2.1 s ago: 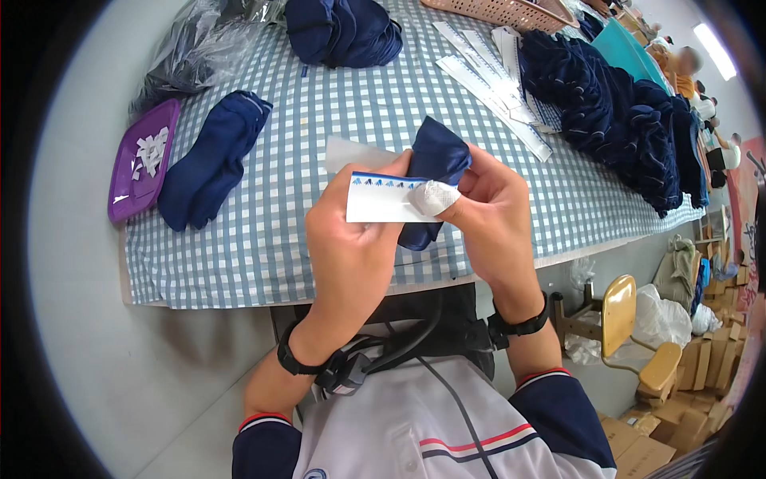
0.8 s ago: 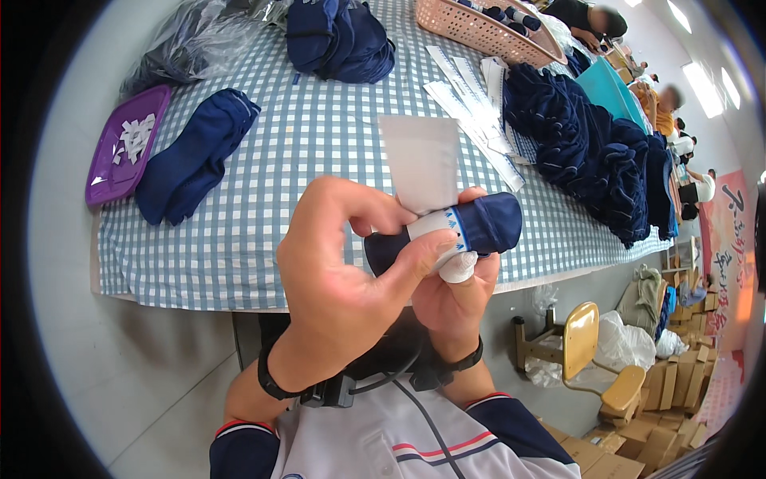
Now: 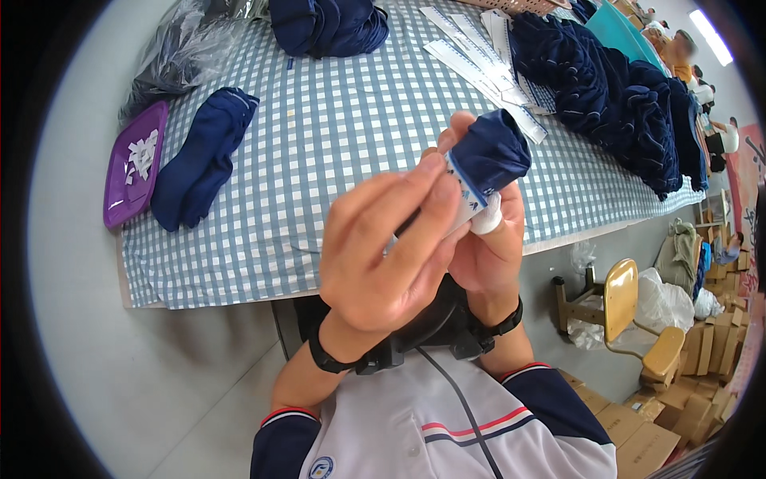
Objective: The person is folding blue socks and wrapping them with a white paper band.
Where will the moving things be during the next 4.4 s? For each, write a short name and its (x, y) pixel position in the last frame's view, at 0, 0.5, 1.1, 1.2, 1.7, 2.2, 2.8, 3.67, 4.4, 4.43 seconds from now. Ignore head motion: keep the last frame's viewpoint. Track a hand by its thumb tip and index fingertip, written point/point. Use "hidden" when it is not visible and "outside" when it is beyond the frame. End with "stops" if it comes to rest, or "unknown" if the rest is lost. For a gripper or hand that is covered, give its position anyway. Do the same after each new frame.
rolled navy eye mask and sock bundle: (479, 164) (475, 147) (460, 206) (461, 206) (453, 219) (453, 216) (484, 165) (406, 189) outside outside
white paper band with blue print: (467, 198) (462, 178) (440, 216) (442, 214) (435, 230) (426, 245) (466, 178) hidden hidden hidden
left hand: (441, 217)/(445, 173) (445, 209)/(453, 171) (410, 218)/(397, 209) (407, 222)/(409, 203) (367, 225)/(396, 203) (377, 254)/(371, 252) (428, 246)/(431, 258) (389, 286)/(432, 285) unknown
right hand: (482, 206)/(465, 122) (474, 182)/(456, 119) (465, 224)/(460, 167) (473, 225)/(455, 167) (461, 236)/(449, 176) (437, 248)/(438, 172) (473, 192)/(464, 133) (448, 203)/(361, 188) (525, 187)/(543, 237) (526, 188)/(528, 231)

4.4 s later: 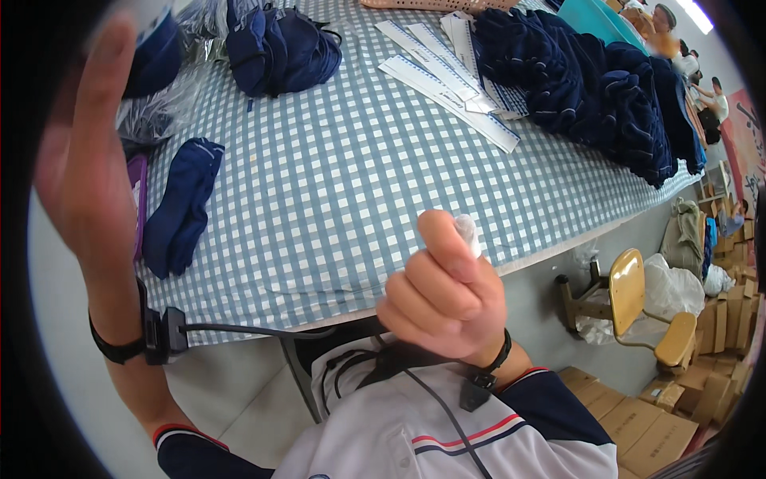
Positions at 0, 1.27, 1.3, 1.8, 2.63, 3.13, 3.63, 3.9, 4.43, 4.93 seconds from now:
navy blue sock: (182, 204) (182, 204) (182, 204) (181, 211) (310, 212) (310, 212) (310, 212) (310, 212) (310, 212) hidden
navy blue sock: hidden hidden hidden hidden (202, 201) (196, 203) (247, 146) (377, 189) stops
right hand: (477, 225)/(478, 271) (240, 119)/(258, 122) (233, 125)/(249, 125) (198, 161)/(214, 145) (327, 83)/(325, 81) (200, 151)/(213, 129) outside (383, 97)/(381, 89) (386, 102)/(383, 93) (392, 100)/(389, 91)

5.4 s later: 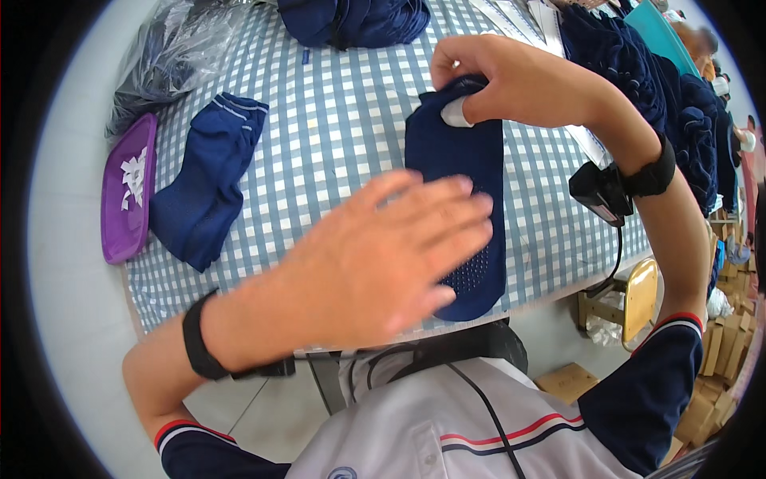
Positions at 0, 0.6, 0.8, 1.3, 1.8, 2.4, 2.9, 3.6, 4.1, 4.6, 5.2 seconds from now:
navy blue sock: (461, 162) (457, 241) (456, 238) (575, 177) (609, 167) (596, 182) stops
navy eye mask with black straps: (305, 20) (305, 20) (305, 20) (305, 20) (305, 20) (305, 20) outside (433, 133) (429, 200) (421, 178) (420, 169)
left hand: (428, 296)/(473, 240) (402, 302)/(411, 263) (400, 304)/(411, 264) (553, 201)/(573, 143) (537, 256)/(567, 211) (454, 292)/(488, 232) (467, 249)/(487, 206) (413, 104)/(422, 83) (383, 177)/(437, 144) (384, 220)/(451, 124) (384, 228)/(454, 131)
right hand: (455, 112)/(444, 86) (475, 315)/(463, 291) (479, 307)/(465, 278) (611, 179)/(597, 146) (560, 230)/(566, 157) outside outside (488, 151)/(513, 65) (467, 185)/(468, 146) (427, 213)/(404, 220) (411, 245)/(389, 272)

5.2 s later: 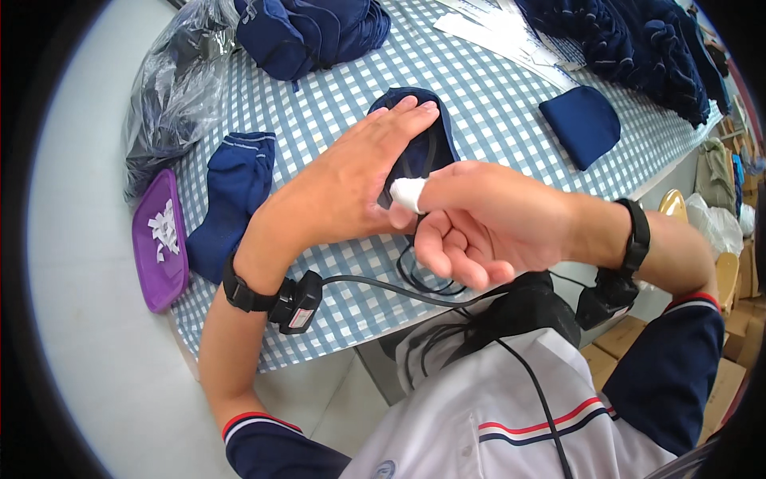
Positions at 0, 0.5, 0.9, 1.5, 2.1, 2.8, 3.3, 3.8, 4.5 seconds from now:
navy blue sock: (582, 126) (582, 126) (582, 126) (580, 128) (579, 130) (580, 129) (565, 125) (538, 120) (538, 120)
navy eye mask with black straps: (421, 153) (435, 174) (428, 178) (412, 155) stops
left hand: (404, 215)/(438, 111) (429, 200)/(424, 107) (444, 216)/(427, 92) (418, 251)/(444, 163) (414, 262)/(456, 188) (415, 256)/(456, 184) (418, 260)/(458, 186) (417, 271)/(450, 195) (418, 263)/(452, 178)
right hand: (428, 215)/(416, 247) (504, 383)/(449, 332) (500, 250)/(480, 244) (431, 132)/(438, 126) (600, 112)/(608, 103) (590, 115)/(589, 105) (497, 127)/(463, 120) (457, 126)/(439, 129) (485, 156)/(430, 101)

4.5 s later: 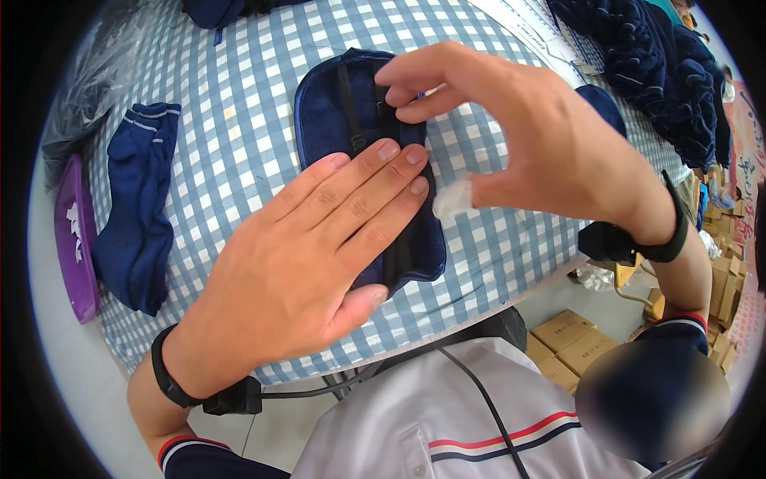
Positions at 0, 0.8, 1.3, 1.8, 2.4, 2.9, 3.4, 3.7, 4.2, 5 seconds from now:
navy blue sock: (602, 108) (577, 139) (375, 149) (323, 160) (351, 187) (400, 204) (347, 166) (338, 179) (420, 184) hidden
navy eye mask with black straps: (365, 144) (425, 257) (425, 257) (425, 257) (425, 257) (403, 262) (391, 199) (392, 197) (403, 185) (384, 227)
left hand: (353, 292)/(408, 189) (350, 289)/(403, 186) (369, 301)/(399, 221) (357, 305)/(393, 219) (383, 355)/(446, 283) (361, 304)/(389, 177) (371, 300)/(388, 235) (371, 312)/(388, 240) (390, 306)/(442, 219) (333, 235)/(377, 200)
right hand: (459, 163)/(396, 76) (612, 132)/(613, 92) (350, 93)/(338, 67) (324, 118)/(280, 65) (361, 165)/(298, 135) (341, 95)/(337, 93) (396, 185)/(359, 145) (399, 191)/(362, 156) (449, 134)/(391, 107) (439, 249)/(413, 214)

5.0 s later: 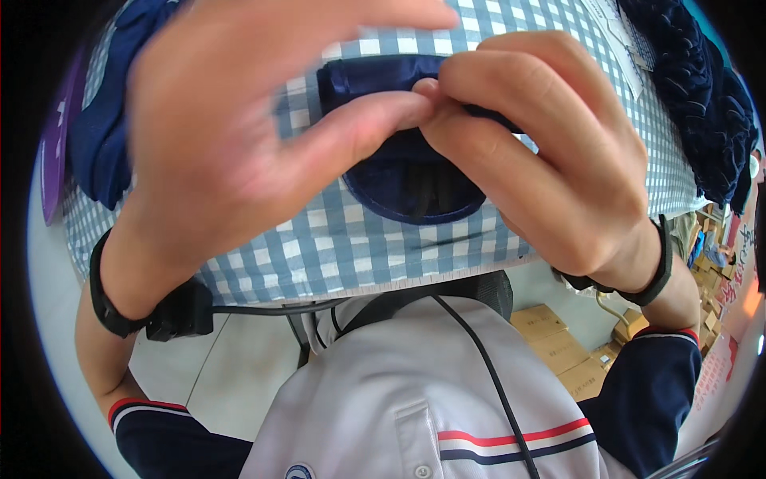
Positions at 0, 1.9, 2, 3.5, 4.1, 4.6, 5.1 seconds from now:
navy eye mask with black straps: (407, 138) (441, 112) (430, 114) (375, 139) (346, 112) (460, 137) (470, 159)
white paper band with blue print: hidden hidden hidden outside (750, 252) (638, 129) hidden
left hand: (351, 116)/(428, 77) (393, 177)/(439, 160) (400, 170)/(440, 159) (360, 204)/(391, 76) (300, 93)/(353, 43) (520, 176)/(488, 90) (539, 247)/(503, 109)
right hand: (477, 172)/(467, 109) (510, 119)/(478, 80) (503, 123)/(475, 82) outside (651, 163)/(692, 175) (657, 125)/(661, 91) unknown

